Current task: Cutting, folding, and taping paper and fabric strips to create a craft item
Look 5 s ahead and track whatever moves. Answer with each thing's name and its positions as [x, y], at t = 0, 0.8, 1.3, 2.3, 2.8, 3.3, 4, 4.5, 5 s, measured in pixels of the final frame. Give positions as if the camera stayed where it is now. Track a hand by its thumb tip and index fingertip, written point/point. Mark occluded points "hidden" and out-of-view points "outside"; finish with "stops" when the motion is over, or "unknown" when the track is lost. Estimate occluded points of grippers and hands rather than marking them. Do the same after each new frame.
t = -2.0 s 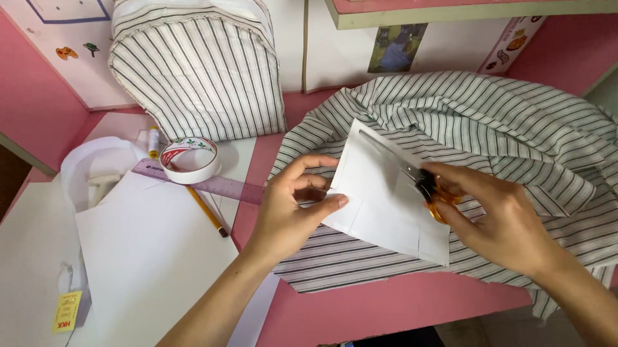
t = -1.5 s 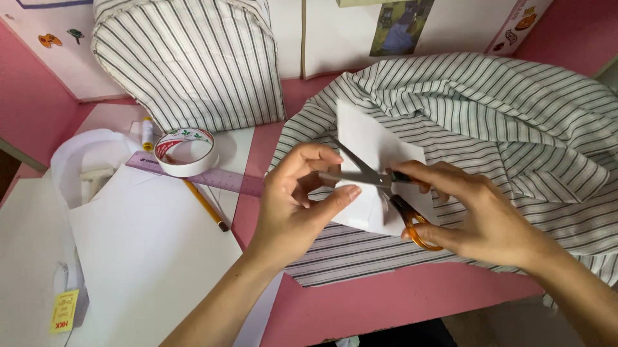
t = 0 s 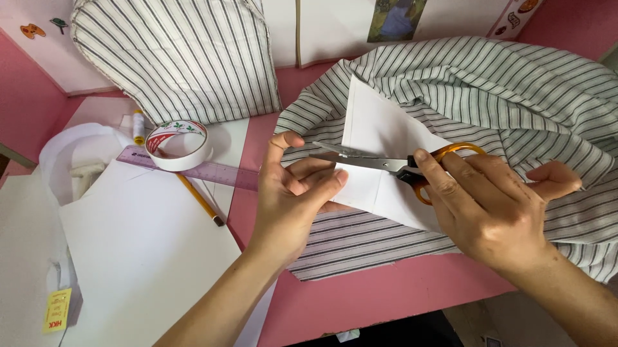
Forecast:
orange-handled scissors: [401, 167] [410, 160] [386, 139] [400, 150] [429, 102] [432, 106] [425, 107] stops
folded white paper sheet: [386, 154] [388, 170] [406, 182] stops
thin white tape strip: [346, 150] [346, 129] [346, 118] [324, 157] [389, 116] hidden hidden hidden hidden
left hand: [341, 173]/[304, 150] [342, 173]/[309, 151] [314, 161]/[314, 138] [337, 160]/[341, 164] [395, 78]/[405, 89] outside outside outside outside
right hand: [446, 168]/[423, 157] [426, 176]/[425, 142] [400, 161]/[399, 124] [413, 151]/[405, 131] [431, 138]/[435, 101] [433, 138]/[435, 103] [428, 137]/[429, 105] stops

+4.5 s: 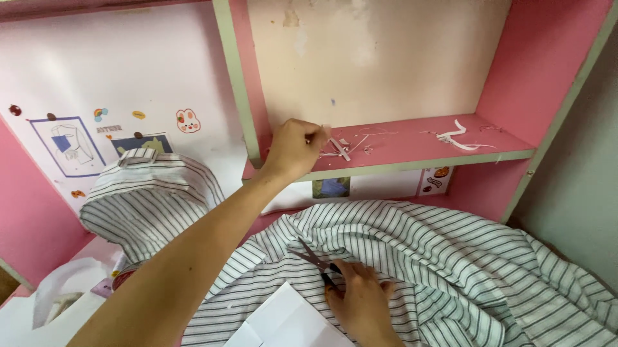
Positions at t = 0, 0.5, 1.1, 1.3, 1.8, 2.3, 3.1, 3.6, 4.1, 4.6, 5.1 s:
orange-handled scissors: [323, 266] [322, 265] [321, 266] [321, 266] [323, 268] [331, 278] [320, 281] [310, 281] stops
roll of white tape: [123, 280] [123, 280] [123, 280] [123, 280] [123, 280] [123, 280] [122, 281] [192, 315] [227, 322] [242, 311] [243, 291]
left hand: [322, 128]/[315, 148] [328, 120]/[312, 143] [313, 144]/[332, 113] [324, 172]/[334, 164] [305, 175]/[291, 172] [251, 315]/[253, 287] [147, 296]/[136, 289] [199, 306]/[199, 315] [219, 326]/[222, 325] [233, 322]/[238, 308] [237, 309]/[234, 290]
right hand: [330, 291]/[336, 260] [330, 291]/[335, 261] [330, 293]/[334, 263] [330, 294]/[335, 263] [330, 294]/[337, 259] [340, 299]/[337, 271] [330, 305]/[325, 278] [250, 316]/[248, 273] [267, 333]/[264, 321] [271, 295]/[281, 265] [252, 329]/[256, 331]

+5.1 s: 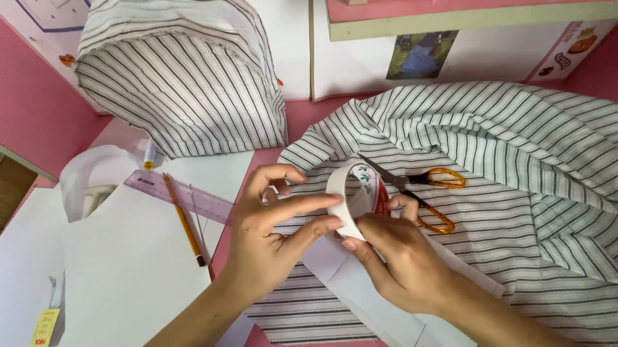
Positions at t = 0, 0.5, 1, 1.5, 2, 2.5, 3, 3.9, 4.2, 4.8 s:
orange-handled scissors: [402, 182] [402, 182] [402, 182] [402, 182] [402, 182] [402, 182] [402, 182] [403, 183] [406, 189] [402, 205]
roll of white tape: [355, 198] [361, 202] [355, 199] [335, 210] [329, 210] [331, 209] [352, 190] [283, 183] [284, 189] [300, 213]
left hand: [338, 219]/[335, 195] [337, 220]/[335, 207] [324, 216]/[323, 216] [298, 247]/[300, 259] [287, 255]/[289, 274] [294, 253]/[292, 268] [358, 246]/[311, 166] [307, 196]/[284, 164] [303, 201]/[286, 168] [315, 229]/[305, 187]
right hand: [352, 242]/[354, 243] [355, 238]/[369, 247] [357, 232]/[355, 227] [335, 235]/[331, 234] [333, 234]/[327, 233] [332, 233]/[327, 233] [351, 220]/[341, 206] [428, 216]/[420, 174] [426, 214]/[424, 183] [435, 230]/[399, 186]

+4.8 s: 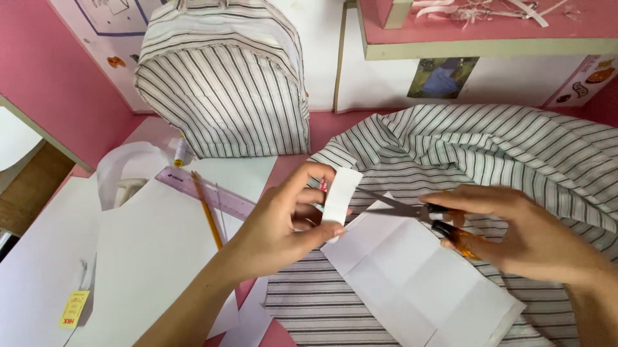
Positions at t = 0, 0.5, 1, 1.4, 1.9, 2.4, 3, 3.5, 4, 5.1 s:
orange-handled scissors: [422, 214] [411, 227] [409, 227] [409, 209] [425, 169] [421, 169] [426, 162] [396, 204] [369, 226] [370, 231]
roll of white tape: [334, 210] [343, 221] [344, 222] [338, 210] [283, 177] [232, 177] [239, 178] stops
small square of white tape: hidden hidden [363, 200] [338, 167] [282, 142] [289, 155] [323, 147] [318, 159] [333, 180] [334, 183]
left hand: [343, 228]/[336, 189] [353, 238]/[347, 200] [354, 242]/[349, 205] [342, 224]/[334, 174] [287, 169]/[274, 146] [260, 184]/[276, 156] [309, 158]/[316, 153] [312, 173]/[312, 160] [327, 185]/[330, 183] [328, 187]/[329, 184]
right hand: [454, 240]/[421, 196] [444, 250]/[407, 211] [436, 249]/[403, 219] [430, 252]/[410, 198] [429, 200]/[435, 160] [426, 200]/[431, 164] [426, 198]/[439, 159] [413, 233]/[382, 201] [371, 267]/[361, 220] [364, 264]/[359, 214]

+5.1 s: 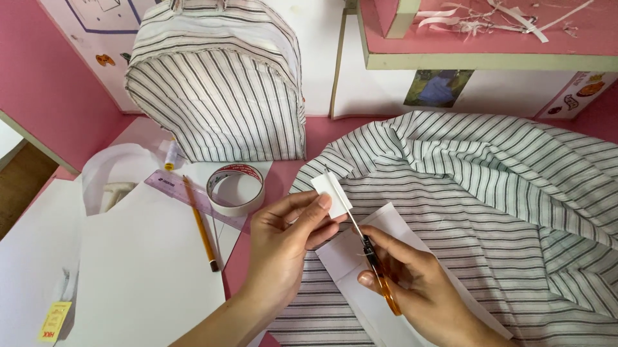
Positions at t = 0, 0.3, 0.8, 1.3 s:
orange-handled scissors: [366, 243] [367, 241] [364, 224] [379, 226]
small square of white tape: [331, 195] [327, 194] [332, 188] [298, 138]
thin white tape strip: hidden [339, 187] [345, 186] [346, 200]
left hand: [324, 200]/[326, 196] [324, 199]/[326, 195] [328, 199]/[328, 202] [321, 197]/[294, 147]
right hand: [360, 279]/[355, 227] [361, 276]/[358, 228] [372, 266]/[376, 214] [399, 255]/[385, 214]

